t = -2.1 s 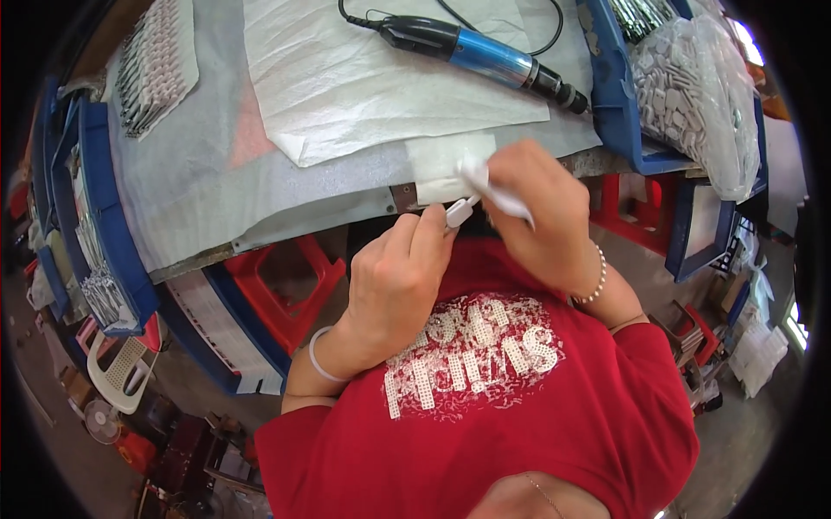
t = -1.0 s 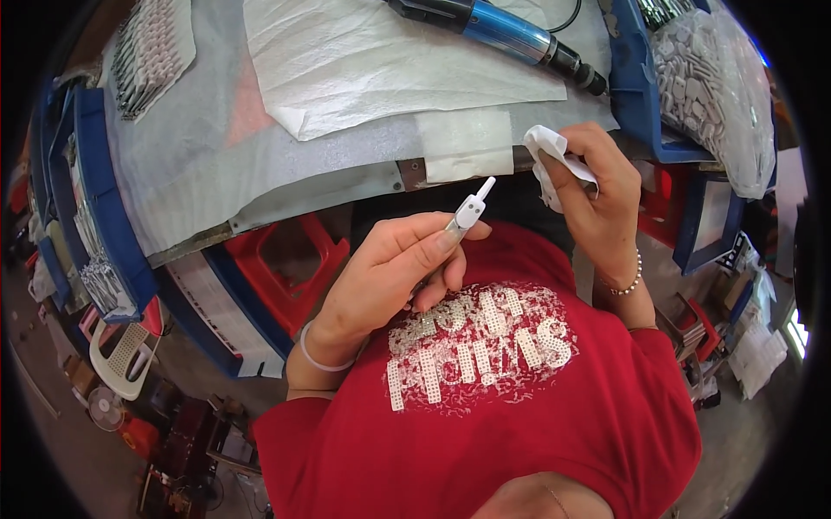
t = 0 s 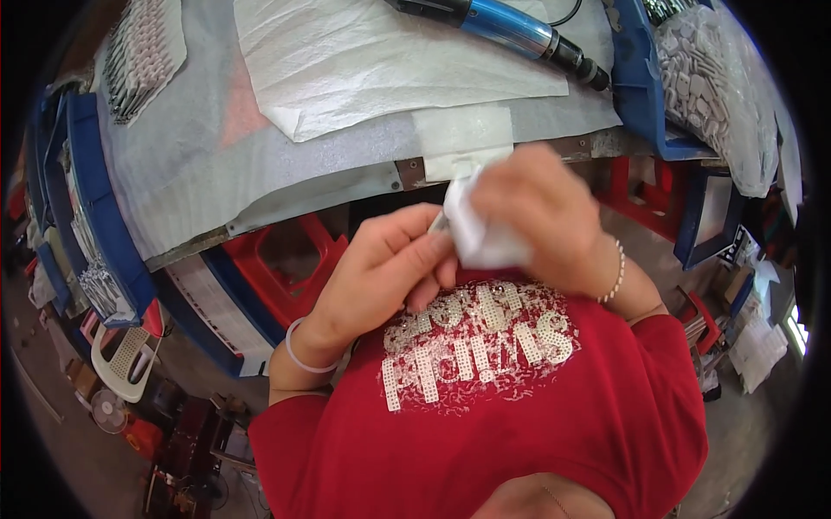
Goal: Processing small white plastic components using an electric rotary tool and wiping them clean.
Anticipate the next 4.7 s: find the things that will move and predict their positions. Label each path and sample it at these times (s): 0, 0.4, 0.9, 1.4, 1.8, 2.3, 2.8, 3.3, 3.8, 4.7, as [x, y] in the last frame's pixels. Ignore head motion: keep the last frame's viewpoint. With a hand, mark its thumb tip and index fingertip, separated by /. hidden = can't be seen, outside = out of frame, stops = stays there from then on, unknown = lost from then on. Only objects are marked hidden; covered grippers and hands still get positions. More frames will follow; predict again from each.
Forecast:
blue and black electric rotary tool: [499, 22] [499, 22] [499, 22] [499, 22] [499, 22] [507, 12] [460, 25] outside [590, 1] [667, 73]
small white wiping cloth: [478, 227] [547, 196] [689, 136] [671, 118] [674, 123] [679, 130] stops
metal piece with white plastic tip: [440, 224] [467, 230] [470, 226] [453, 209] [423, 224] [438, 219] [390, 233] [420, 205] [396, 195] [91, 86]
left hand: [448, 240]/[469, 242] [460, 256]/[476, 245] [463, 245]/[492, 247] [447, 232]/[478, 223] [429, 228]/[452, 221] [433, 234]/[463, 223] [399, 247]/[420, 230] [425, 225]/[448, 210] [398, 211]/[428, 198] [91, 93]/[92, 83]
right hand: [510, 208]/[499, 185] [515, 217]/[517, 184] [704, 151]/[705, 121] [688, 152]/[685, 106] [637, 168]/[651, 141] [545, 54]/[551, 2] [464, 51]/[475, 9] outside outside [704, 115]/[613, 25]

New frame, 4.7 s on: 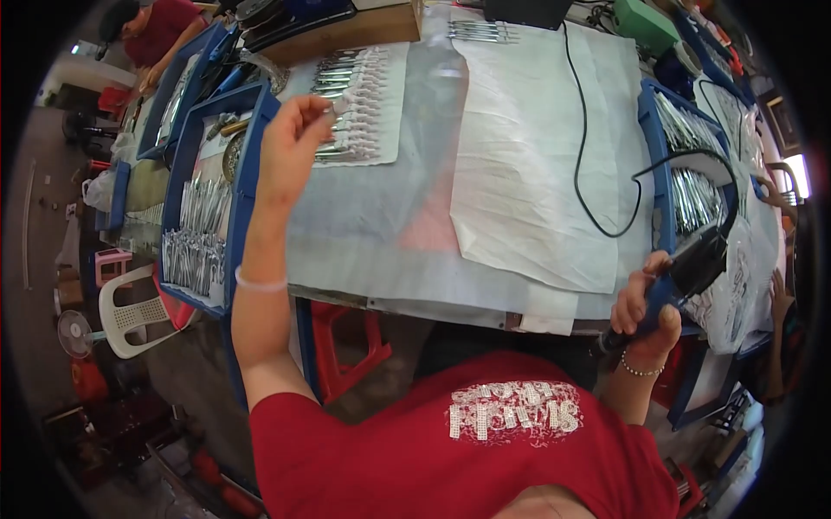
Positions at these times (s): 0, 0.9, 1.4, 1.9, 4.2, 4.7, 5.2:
blue and black electric rotary tool: [669, 288] [642, 280] [642, 288] [644, 301] [590, 319] [598, 340] [691, 346]
metal piece with white plastic tip: [332, 112] [345, 74] hidden hidden hidden hidden hidden
left hand: [331, 118]/[332, 108] [345, 76]/[350, 73] [335, 70]/[341, 64] [472, 254]/[493, 241] unknown
right hand: [673, 311]/[650, 263] [626, 308]/[613, 259] [631, 322]/[609, 274] [636, 353]/[613, 290] [591, 388]/[582, 342] [594, 403]/[589, 353] [687, 369]/[679, 306]

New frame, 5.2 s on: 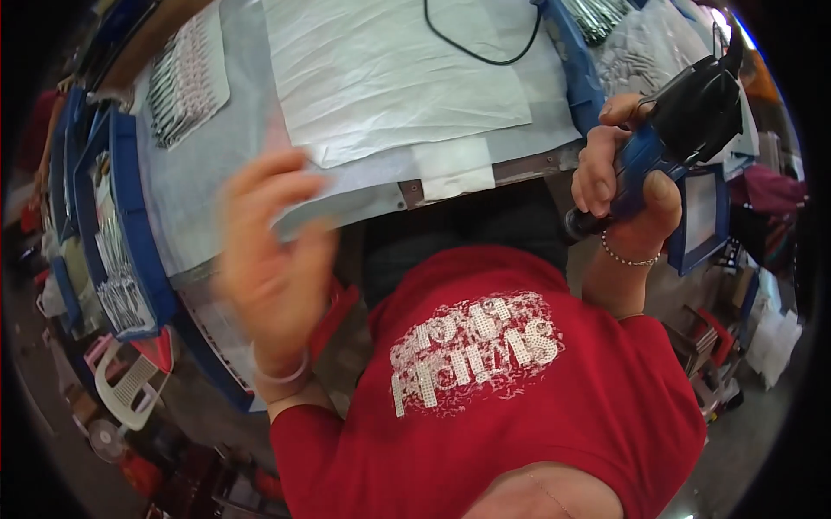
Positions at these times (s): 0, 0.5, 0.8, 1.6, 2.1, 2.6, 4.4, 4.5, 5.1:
blue and black electric rotary tool: [656, 149] [612, 122] [612, 94] [609, 107] [598, 87] [532, 78] [534, 186] [535, 185] [475, 145]
left hand: [318, 223]/[316, 181] [371, 205]/[352, 167] [365, 212]/[345, 175] outside outside outside [402, 265]/[408, 254] [404, 267]/[413, 254] [391, 272]/[400, 269]
right hand: [664, 178]/[609, 97] [601, 165]/[550, 102] [598, 125]/[548, 79] [600, 142]/[556, 97] [572, 119]/[541, 88] [509, 111]/[490, 81] [513, 234]/[471, 192] [513, 231]/[470, 190] [452, 203]/[413, 168]

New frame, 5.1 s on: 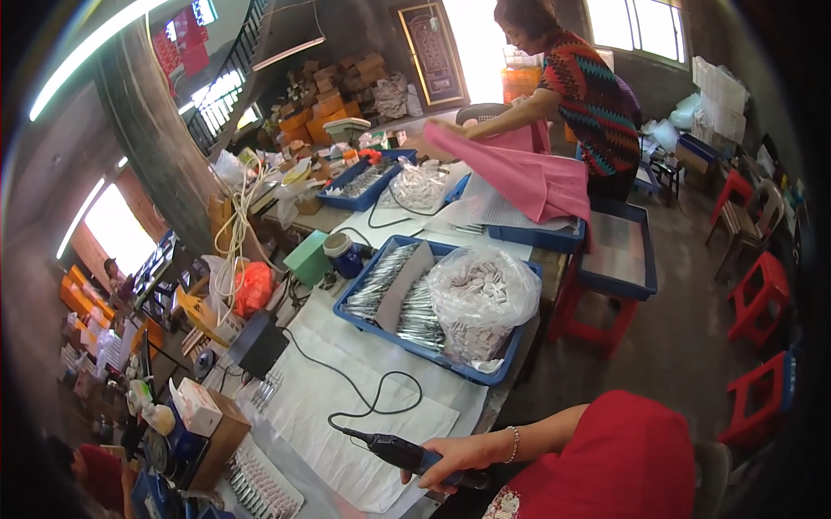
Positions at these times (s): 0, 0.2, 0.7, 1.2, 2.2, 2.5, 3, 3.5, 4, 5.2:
blue and black electric rotary tool: [418, 459] [414, 459] [426, 447] [427, 452] [403, 447] [414, 451] [436, 462] [434, 459] [434, 453] [429, 447]
left hand: outside outside outside/[457, 512] outside/[471, 516] outside/[406, 518] outside outside outside/[476, 518] [465, 517]/[472, 514] [479, 495]/[486, 492]
right hand: [424, 486]/[407, 484] [421, 485]/[404, 482] [432, 474]/[416, 468] [432, 479]/[417, 474] [410, 471]/[398, 469] [420, 480]/[404, 476] [441, 489]/[420, 486] [440, 486]/[421, 482] [438, 479]/[420, 477] [434, 479]/[423, 470]

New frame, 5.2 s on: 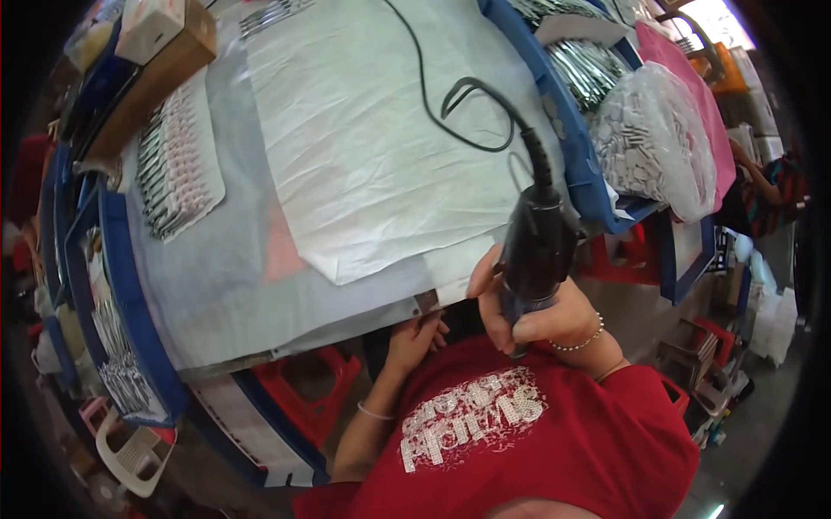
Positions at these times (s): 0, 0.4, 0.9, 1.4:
blue and black electric rotary tool: [532, 266] [579, 289] [605, 323] [569, 305]
right hand: [517, 337]/[474, 282] [566, 355]/[511, 292] [586, 394]/[541, 329] [546, 378]/[515, 336]

